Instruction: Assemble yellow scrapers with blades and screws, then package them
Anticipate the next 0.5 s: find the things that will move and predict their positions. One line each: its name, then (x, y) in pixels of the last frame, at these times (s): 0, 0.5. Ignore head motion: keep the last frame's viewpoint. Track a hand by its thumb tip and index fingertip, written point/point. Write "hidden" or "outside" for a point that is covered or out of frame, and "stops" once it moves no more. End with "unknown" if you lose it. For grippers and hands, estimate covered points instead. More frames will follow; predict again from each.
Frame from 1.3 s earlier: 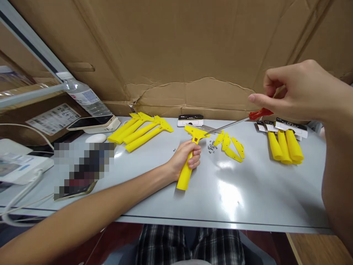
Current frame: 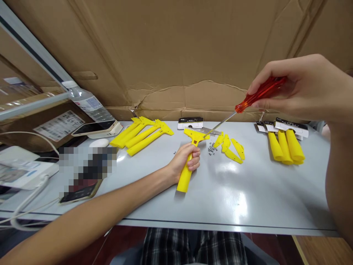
red-handled screwdriver: (238, 109) (250, 104)
right hand: (253, 109)/(252, 97) (259, 88)/(267, 84)

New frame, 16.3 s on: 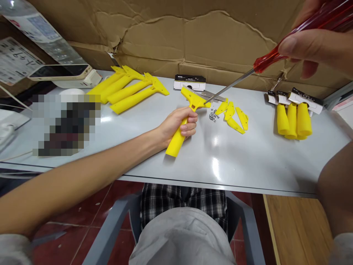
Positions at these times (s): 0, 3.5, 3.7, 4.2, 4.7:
red-handled screwdriver: hidden hidden hidden (242, 91) (237, 102)
left hand: (199, 116)/(189, 112) (201, 116)/(192, 112) (200, 115)/(193, 111) (196, 112)/(190, 107) (193, 110)/(188, 107)

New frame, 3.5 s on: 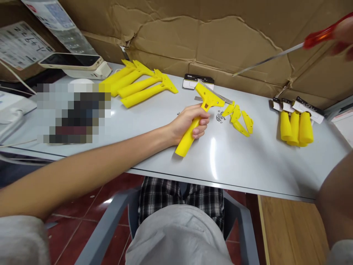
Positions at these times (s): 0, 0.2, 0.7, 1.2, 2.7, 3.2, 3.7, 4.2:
yellow scraper: (196, 121) (197, 121) (193, 117) (194, 116) (202, 125) (203, 135) stops
red-handled screwdriver: hidden hidden (253, 98) (245, 107) (247, 105) stops
left hand: (212, 117)/(204, 112) (212, 116)/(205, 111) (208, 112)/(202, 107) (205, 111)/(201, 108) (221, 113)/(216, 119) (223, 126)/(218, 132) stops

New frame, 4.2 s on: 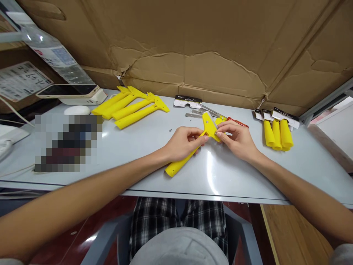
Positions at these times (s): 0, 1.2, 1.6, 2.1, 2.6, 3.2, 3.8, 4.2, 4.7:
yellow scraper: (193, 149) (194, 150) (192, 145) (193, 144) (187, 125) (196, 119) (189, 125) (191, 137) (192, 139)
left hand: (211, 137)/(207, 144) (211, 137)/(208, 142) (209, 132)/(205, 138) (208, 136)/(207, 136) (196, 127)/(194, 119) (194, 126)/(205, 116) (198, 123)/(199, 110) (197, 123)/(196, 120) (201, 125)/(199, 122)
right hand: (216, 133)/(215, 134) (217, 133)/(216, 134) (219, 134)/(214, 129) (219, 135)/(217, 127) (224, 131)/(221, 129) (217, 132)/(214, 132) stops

